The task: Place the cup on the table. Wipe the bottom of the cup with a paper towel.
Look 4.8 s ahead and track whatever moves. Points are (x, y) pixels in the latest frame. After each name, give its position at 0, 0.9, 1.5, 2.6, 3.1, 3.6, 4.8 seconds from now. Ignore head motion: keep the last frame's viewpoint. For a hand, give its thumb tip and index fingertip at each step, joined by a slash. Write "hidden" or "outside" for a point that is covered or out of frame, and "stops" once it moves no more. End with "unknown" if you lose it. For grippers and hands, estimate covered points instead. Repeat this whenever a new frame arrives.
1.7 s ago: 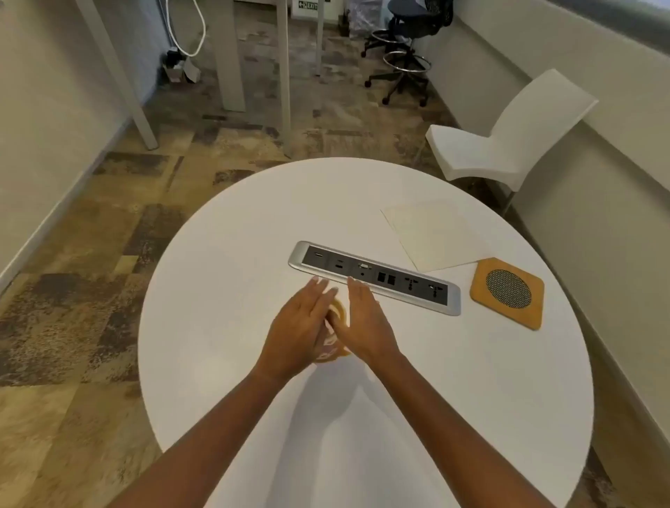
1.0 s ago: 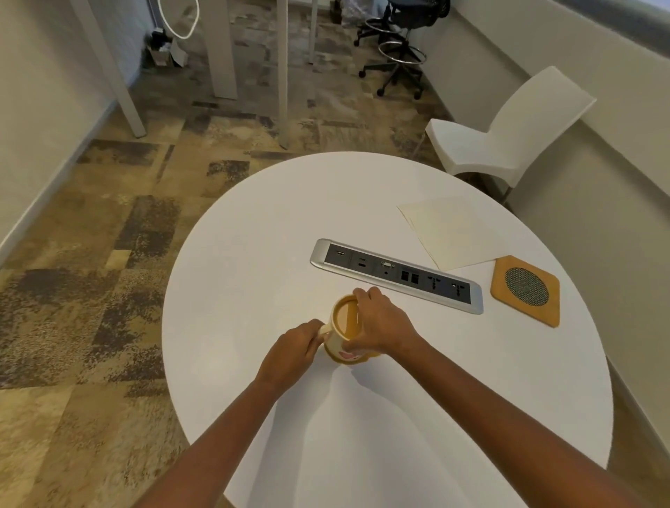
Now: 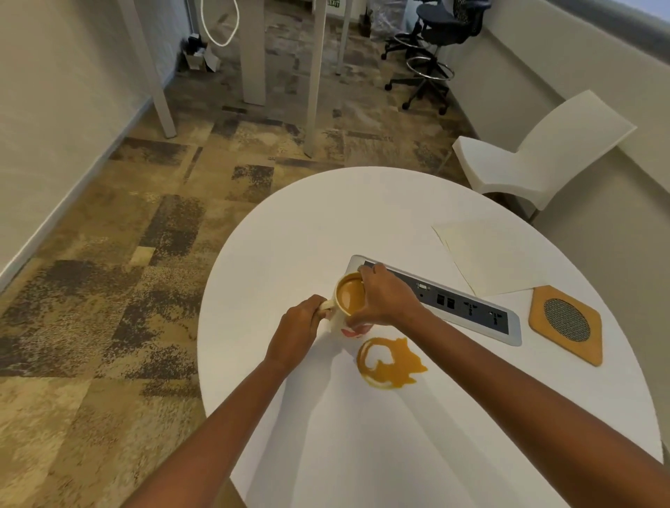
mug with red hearts: (354, 304) (320, 286) stops
white paper towel: (488, 257) (488, 257) (488, 257) (488, 257) (488, 257) (487, 256) (555, 228)
left hand: (321, 305)/(325, 306) (290, 287)/(294, 288) (341, 306)/(352, 282) (490, 294)/(487, 283) (483, 293)/(479, 281) (490, 290)/(483, 276) (566, 198)/(563, 206)
right hand: (343, 324)/(356, 271) (309, 298)/(325, 255) (402, 295)/(404, 285) (527, 298)/(517, 279) (543, 278)/(552, 280) (548, 264)/(545, 263) (579, 250)/(579, 243)

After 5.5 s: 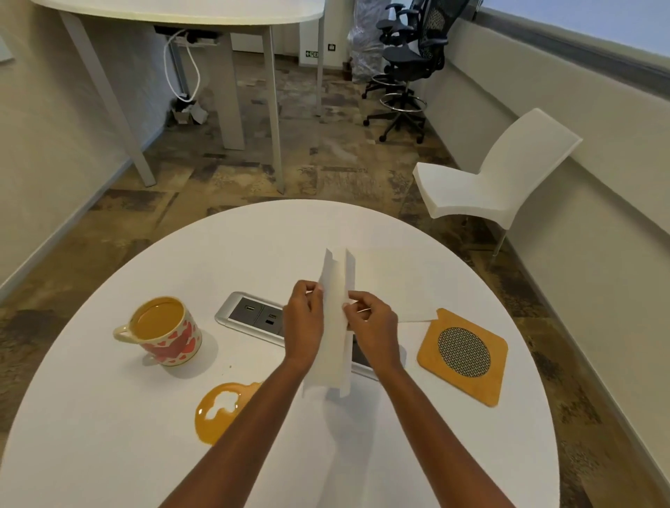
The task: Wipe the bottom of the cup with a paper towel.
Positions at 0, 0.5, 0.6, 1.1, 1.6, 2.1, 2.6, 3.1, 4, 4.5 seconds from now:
white paper towel: (335, 319) (299, 334) (290, 334) (265, 351) (239, 356) (234, 356) (222, 393) (201, 386) (197, 294) (219, 312)
left hand: (315, 282)/(319, 286) (274, 301)/(282, 301) (267, 299)/(273, 300) (238, 310)/(252, 311) (199, 314)/(205, 317) (196, 342)/(209, 329) (173, 363)/(169, 374) (150, 358)/(143, 376) (125, 313)/(137, 329) (130, 313)/(134, 328)
right hand: (347, 301)/(348, 291) (282, 309)/(287, 295) (273, 309)/(277, 294) (239, 329)/(242, 304) (230, 346)/(241, 334) (219, 352)/(231, 333) (242, 365)/(224, 360) (170, 381)/(184, 374) (155, 283)/(167, 289) (203, 293)/(179, 308)

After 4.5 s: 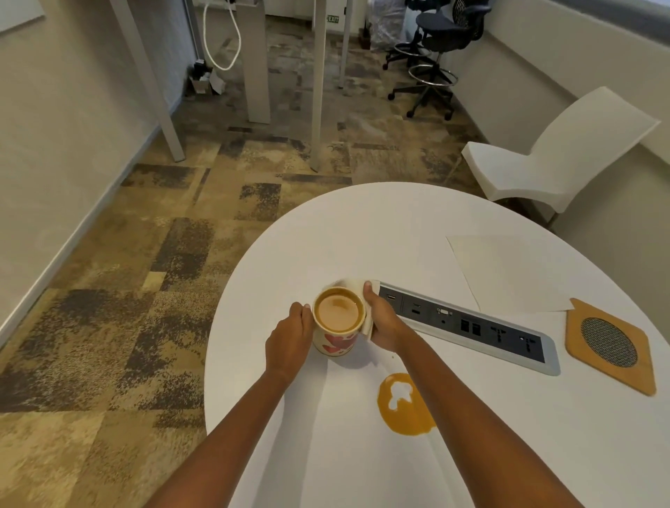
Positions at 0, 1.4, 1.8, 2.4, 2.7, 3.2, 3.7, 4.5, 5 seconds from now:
white paper towel: (362, 302) hidden (309, 357) (381, 323) (361, 297) (322, 289) (326, 289) (350, 356) (343, 357)
left hand: (305, 305)/(304, 319) (307, 303)/(307, 327) (308, 304)/(307, 334) (307, 304)/(309, 332) (307, 304)/(310, 332) (306, 305)/(312, 319) (306, 305)/(315, 321) (304, 303)/(311, 330) (306, 302)/(316, 327)

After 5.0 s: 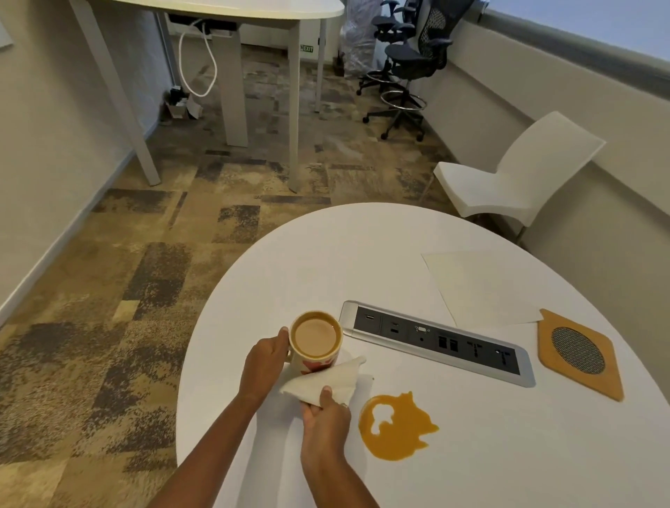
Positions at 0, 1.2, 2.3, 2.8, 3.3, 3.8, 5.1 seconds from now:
mug with red hearts: (315, 341) (316, 326) (340, 300) (354, 314) (350, 310) (368, 318) (341, 312)
white paper towel: (322, 382) (371, 378) (320, 374) (374, 377) (381, 353) (335, 369) (321, 377)
left hand: (283, 327)/(294, 353) (283, 303)/(286, 326) (298, 270)/(300, 297) (313, 284)/(310, 311) (309, 282)/(312, 301) (328, 286)/(334, 302) (297, 287)/(304, 310)
right hand: (319, 390)/(327, 387) (373, 386)/(374, 373) (345, 373)/(330, 350) (400, 331)/(371, 329) (408, 333)/(384, 333) (373, 328)/(339, 311) (364, 337)/(327, 332)

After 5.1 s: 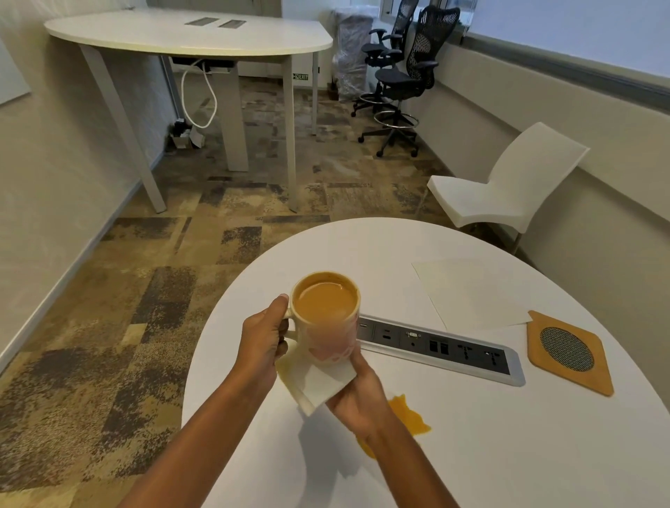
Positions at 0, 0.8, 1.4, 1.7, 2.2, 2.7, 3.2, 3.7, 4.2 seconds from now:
mug with red hearts: (326, 316) (319, 323) (340, 327) (338, 328) (319, 327) (288, 327) (282, 323) (289, 321) (303, 333)
white paper towel: (313, 379) (388, 347) (313, 381) (315, 394) (362, 373) (352, 313) (325, 348) (311, 382) (316, 412)
left hand: (286, 296)/(291, 315) (281, 300)/(288, 314) (301, 304)/(302, 324) (298, 304)/(297, 329) (281, 305)/(282, 323) (254, 313)/(257, 326) (250, 312)/(252, 323) (261, 314)/(260, 326) (272, 323)/(281, 335)
right hand: (352, 341)/(317, 338) (422, 331)/(398, 327) (329, 362)/(312, 341) (320, 395)/(297, 372) (370, 350)/(355, 349) (356, 323)/(358, 302) (296, 353)/(297, 355) (289, 407)/(278, 387) (312, 439)/(293, 431)

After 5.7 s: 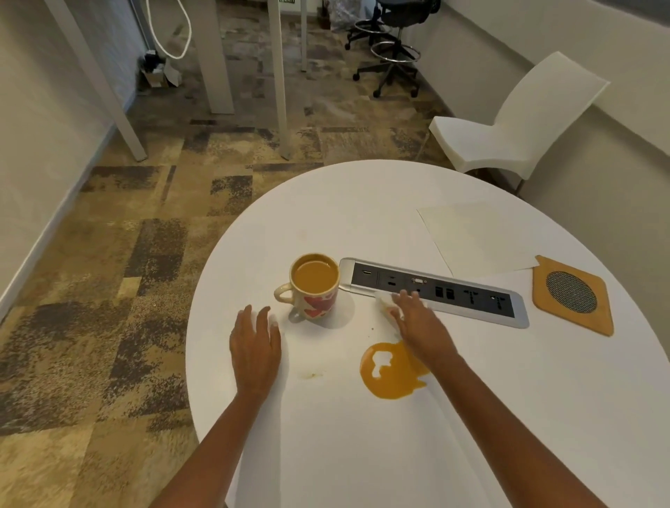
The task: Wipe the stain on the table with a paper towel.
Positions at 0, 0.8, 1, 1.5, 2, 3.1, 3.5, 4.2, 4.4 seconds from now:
white paper towel: (396, 314) (341, 350) (334, 364) (377, 363) (419, 355) (374, 393) (413, 402) (429, 376) (419, 385)
left hand: (272, 323)/(267, 321) (272, 378)/(261, 362) (278, 384)/(265, 366) (298, 396)/(283, 375) stops
right hand: (394, 306)/(393, 292) (309, 367)/(306, 342) (313, 392)/(302, 362) (384, 399)/(355, 372) (416, 368)/(403, 351) (384, 429)/(358, 413) (427, 392)/(411, 400) (453, 388)/(441, 365) (446, 382)/(431, 352)

